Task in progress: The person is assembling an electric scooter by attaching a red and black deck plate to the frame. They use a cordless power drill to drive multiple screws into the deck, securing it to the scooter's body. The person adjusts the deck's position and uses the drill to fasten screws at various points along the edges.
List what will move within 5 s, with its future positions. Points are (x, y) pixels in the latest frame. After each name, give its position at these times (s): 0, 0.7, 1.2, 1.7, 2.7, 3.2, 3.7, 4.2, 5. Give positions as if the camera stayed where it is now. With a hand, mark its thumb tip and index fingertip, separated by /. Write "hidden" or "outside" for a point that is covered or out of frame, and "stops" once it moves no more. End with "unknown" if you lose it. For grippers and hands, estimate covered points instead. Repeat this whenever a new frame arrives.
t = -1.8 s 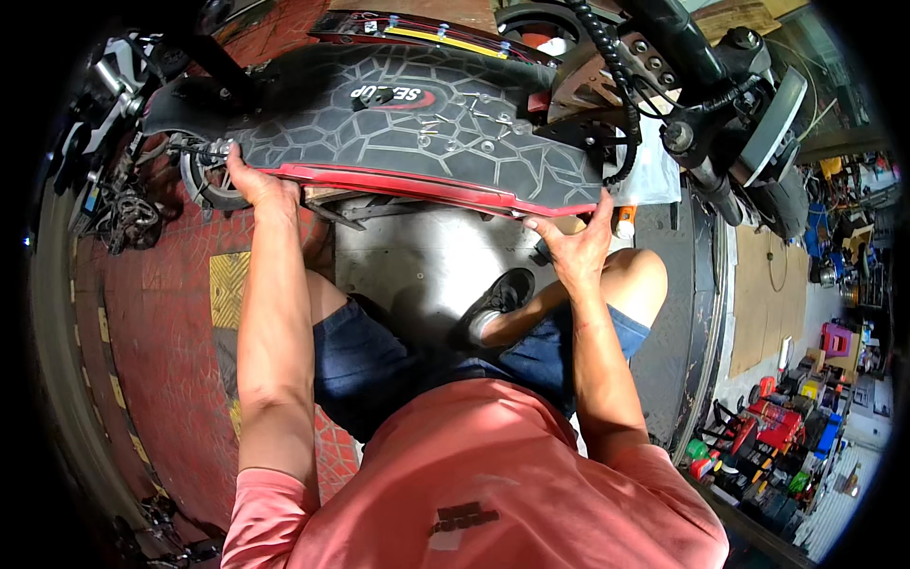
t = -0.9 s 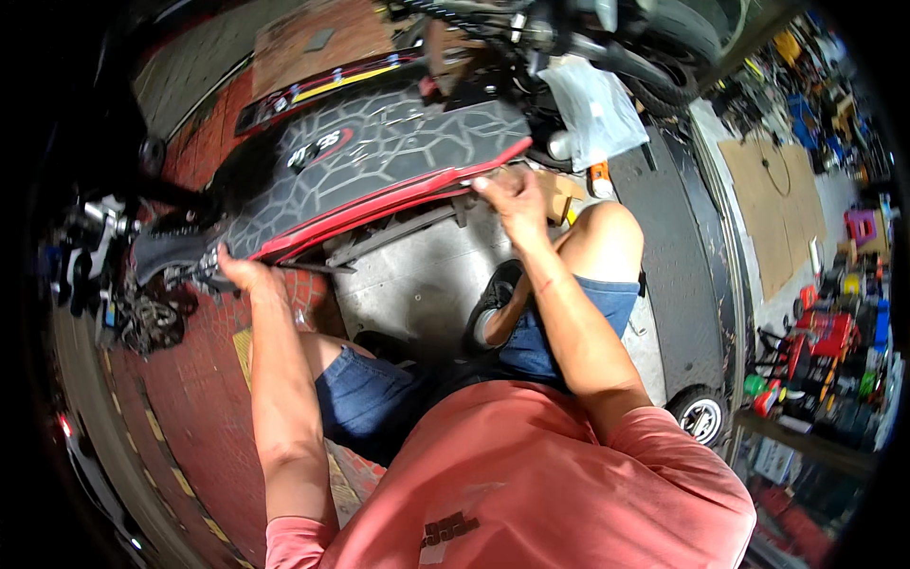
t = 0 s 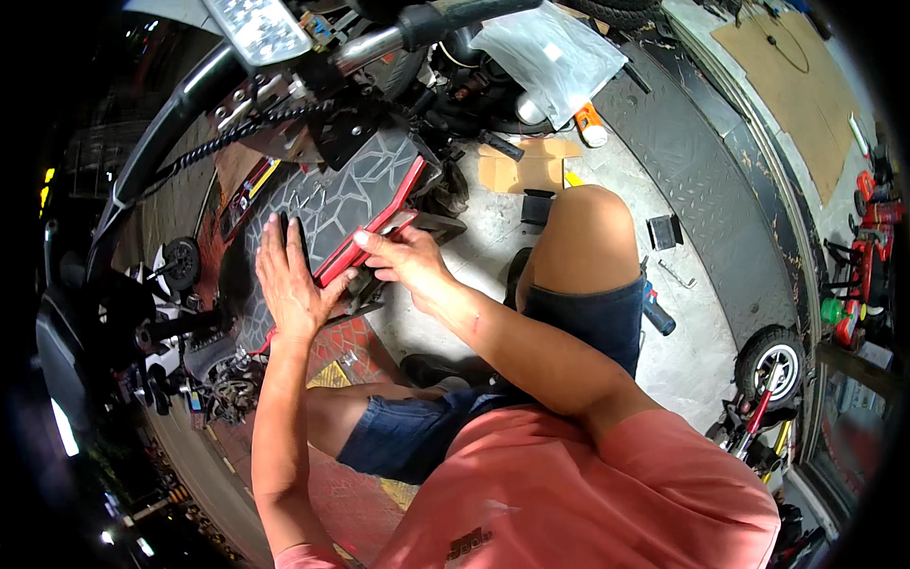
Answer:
blue cordless drill: (657, 313) (657, 313) (657, 313) (657, 313) (657, 313) (657, 313) (657, 313) (640, 292) (838, 372)
red and black deck side panel: (346, 270) (355, 267) (350, 268) (342, 270) (359, 249) (339, 262) (348, 258) (349, 258) (303, 314)
left hand: (348, 269)/(290, 219) (351, 275)/(292, 218) (351, 275)/(296, 217) (355, 266)/(300, 209) (350, 277)/(291, 220) (346, 272)/(288, 220) (337, 263)/(280, 213) (344, 264)/(286, 210) (288, 227)/(286, 217)
right hand: (359, 236)/(366, 235) (352, 243)/(364, 227) (538, 75)/(504, 91) (433, 108)/(442, 106) (379, 239)/(424, 137) (376, 234)/(421, 137) (762, 184)/(784, 157) (643, 309)/(653, 288) (818, 271)/(824, 231)

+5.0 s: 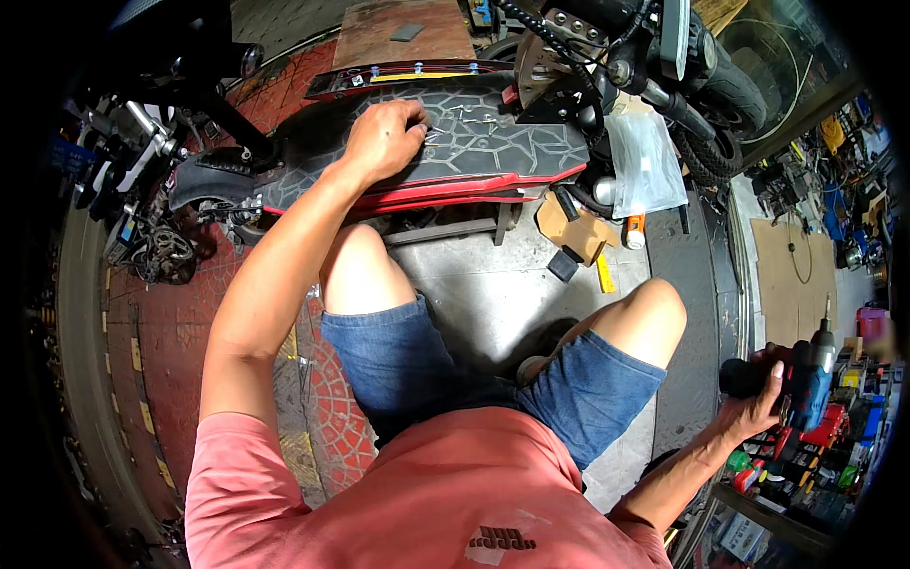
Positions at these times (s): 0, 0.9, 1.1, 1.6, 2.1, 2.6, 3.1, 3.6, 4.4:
blue cordless drill: (803, 377) (600, 292) (576, 285) (575, 288) (592, 280) (597, 280) (583, 277) (565, 274) (544, 239)
red and black deck side panel: (407, 203) (407, 203) (407, 203) (407, 203) (407, 203) (407, 203) (407, 203) (407, 203) (468, 168)
long silver screw: hidden (449, 143) (496, 187) (497, 194) (514, 187) (534, 194) (520, 191) (515, 185) (564, 170)
left hand: (421, 129)/(420, 120) (440, 139)/(449, 144) (480, 181)/(502, 189) (486, 192)/(512, 197) (512, 199)/(529, 192) (442, 152)/(443, 140) (461, 152)/(458, 150) (511, 176)/(509, 174) (532, 187)/(541, 136)
right hand: (780, 365)/(787, 349) (544, 304)/(556, 302) (528, 298)/(539, 295) (523, 303)/(536, 290) (537, 296)/(540, 277) (550, 298)/(551, 273) (538, 292)/(540, 268) (527, 288)/(536, 264) (544, 248)/(548, 245)

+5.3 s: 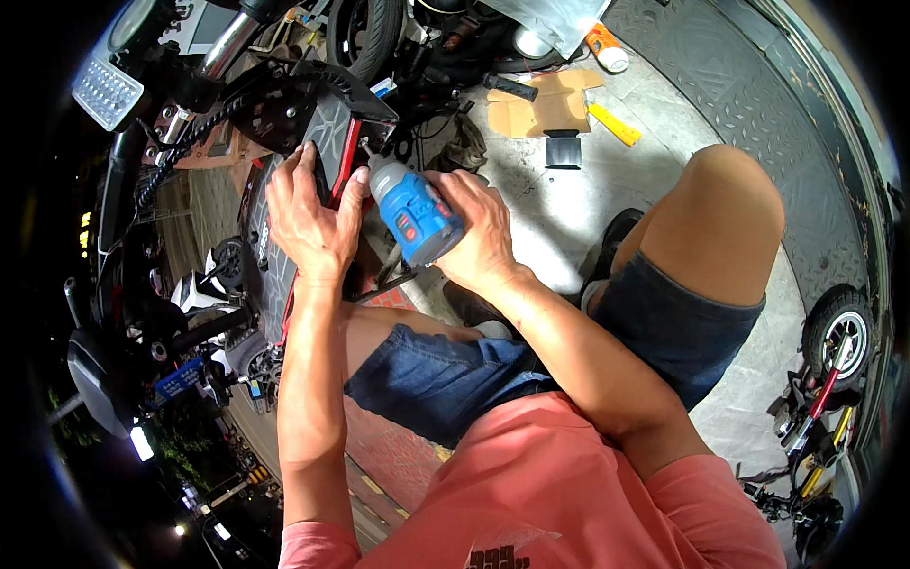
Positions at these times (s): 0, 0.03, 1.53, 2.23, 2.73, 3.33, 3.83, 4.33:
blue cordless drill: (414, 211) (415, 212) (423, 203) (466, 169) (494, 164) (496, 169) (439, 253) (438, 255)
red and black deck side panel: (291, 302) (292, 299) (291, 288) (249, 336) stops
left hand: (366, 171)/(313, 142) (365, 172)/(313, 143) (364, 170)/(316, 145) (361, 177)/(321, 150) (274, 230)/(272, 219) (283, 215)/(276, 208) (301, 232)/(312, 227) (307, 235)/(322, 220)
right hand: (415, 220)/(431, 182) (415, 222)/(430, 180) (418, 214)/(428, 181) (432, 200)/(438, 182) (453, 202)/(465, 182) (457, 209)/(463, 190) (417, 284)/(410, 261) (417, 279)/(416, 270)

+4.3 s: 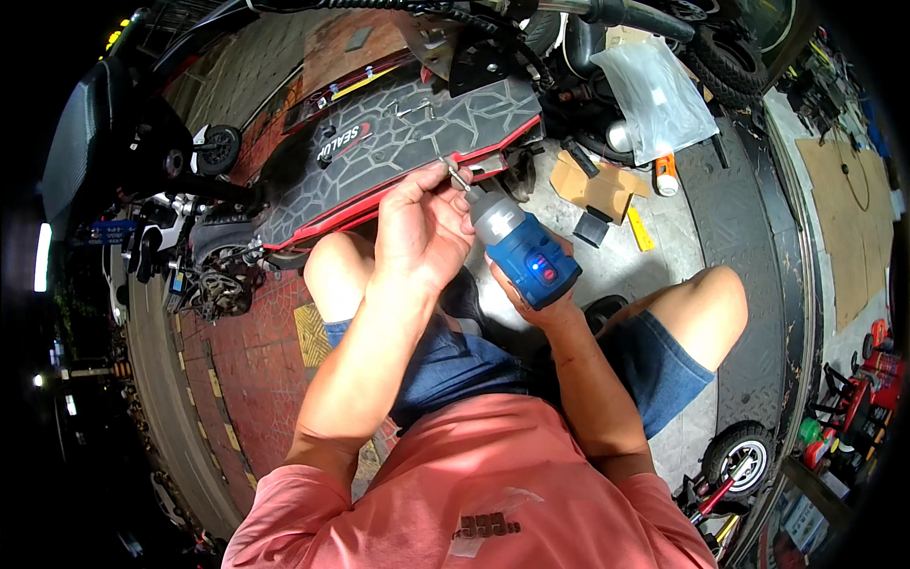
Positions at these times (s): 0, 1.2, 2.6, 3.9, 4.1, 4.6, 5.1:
blue cordless drill: (523, 250) (533, 243) (560, 212) (539, 212) (543, 211) (551, 204) (554, 222)
long silver screw: (449, 166) (461, 158) (527, 148) (519, 146) (521, 146) hidden hidden
left hand: (432, 165)/(456, 163) (376, 156)/(368, 153) (514, 155)/(527, 156) (502, 156)/(483, 107) (503, 155)/(486, 109) (497, 153)/(483, 113) (443, 114)/(421, 116)
right hand: (490, 259)/(499, 251) (493, 255)/(502, 252) (532, 223)/(536, 214) (523, 223)/(544, 206) (527, 219)/(548, 201) (520, 214)/(536, 201) (528, 226)/(544, 218)

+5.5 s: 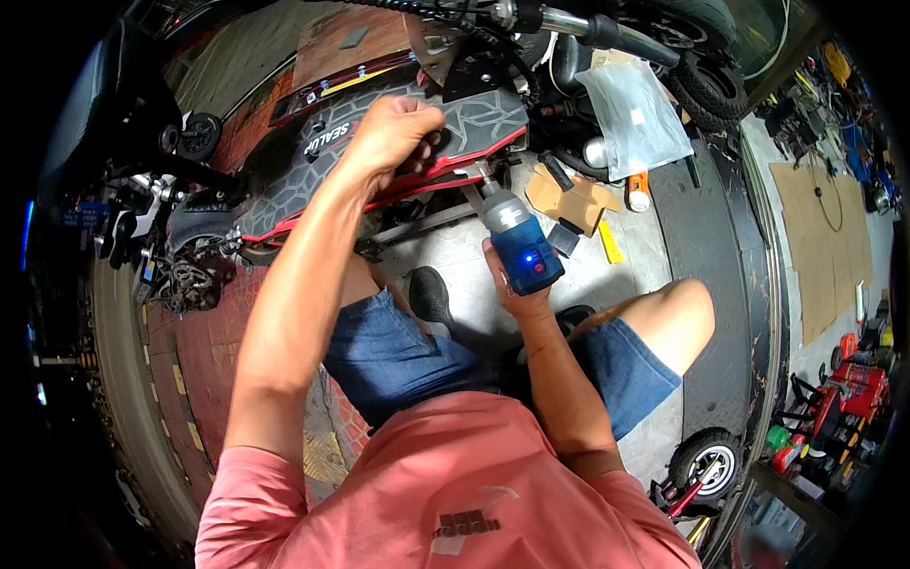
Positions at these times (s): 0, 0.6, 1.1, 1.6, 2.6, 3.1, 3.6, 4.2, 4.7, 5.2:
blue cordless drill: (520, 243) (512, 253) (508, 254) (540, 240) (493, 248) (407, 288) (344, 339) (321, 289) (315, 280) (318, 277)
red and black deck side panel: (391, 195) (391, 195) (391, 195) (391, 195) (391, 195) (391, 195) (391, 195) (391, 195) (391, 195) (346, 213)
long silver screw: hidden (463, 163) (457, 165) (486, 151) (416, 171) (308, 257) (289, 281) hidden hidden hidden
left hand: (442, 119)/(434, 131) (450, 154)/(462, 167) (448, 160)/(464, 169) (402, 120)/(400, 117) (379, 168)/(385, 165) (289, 257)/(302, 254) (282, 278)/(289, 279) (284, 244)/(287, 241) (275, 239)/(279, 234) (268, 229)/(280, 227)
right hand: (484, 250)/(499, 232) (474, 260)/(485, 245) (482, 247)/(489, 239) (485, 252)/(496, 230) (442, 266)/(450, 257) (377, 328)/(380, 315) (356, 364)/(334, 330) (326, 304)/(324, 278) (319, 297)/(319, 272) (316, 292)/(318, 271)

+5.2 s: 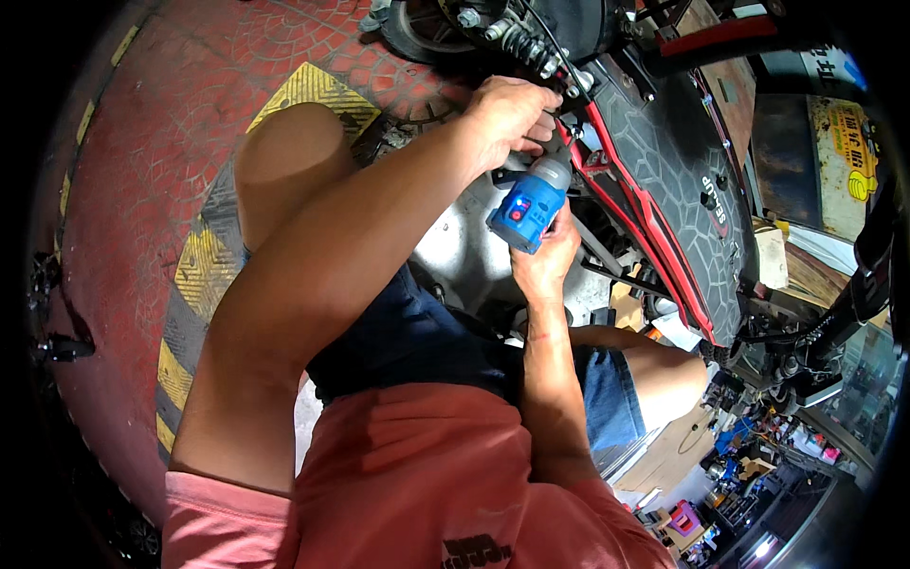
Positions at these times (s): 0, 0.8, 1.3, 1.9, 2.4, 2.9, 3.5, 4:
blue cordless drill: (530, 203) (540, 208) (539, 202) (532, 198) (495, 198) (576, 284) (594, 298) (586, 302)
red and black deck side panel: (634, 225) (638, 230) (639, 231) (641, 239) (614, 224) stops
long silver screw: hidden hidden hidden hidden hidden hidden (704, 226) (677, 232)
left hand: (560, 97)/(556, 104) (565, 101)/(562, 110) (567, 100)/(565, 109) (573, 136)/(563, 143) (554, 142)/(546, 150) (717, 233)/(718, 224) (708, 216)/(698, 228) (683, 220)/(672, 225)
right hand: (511, 211)/(534, 194) (516, 213)/(539, 197) (515, 204)/(538, 188) (514, 200)/(535, 186) (505, 226)/(528, 194) (558, 287)/(600, 268) (575, 293)/(621, 268) (571, 307)/(611, 268)

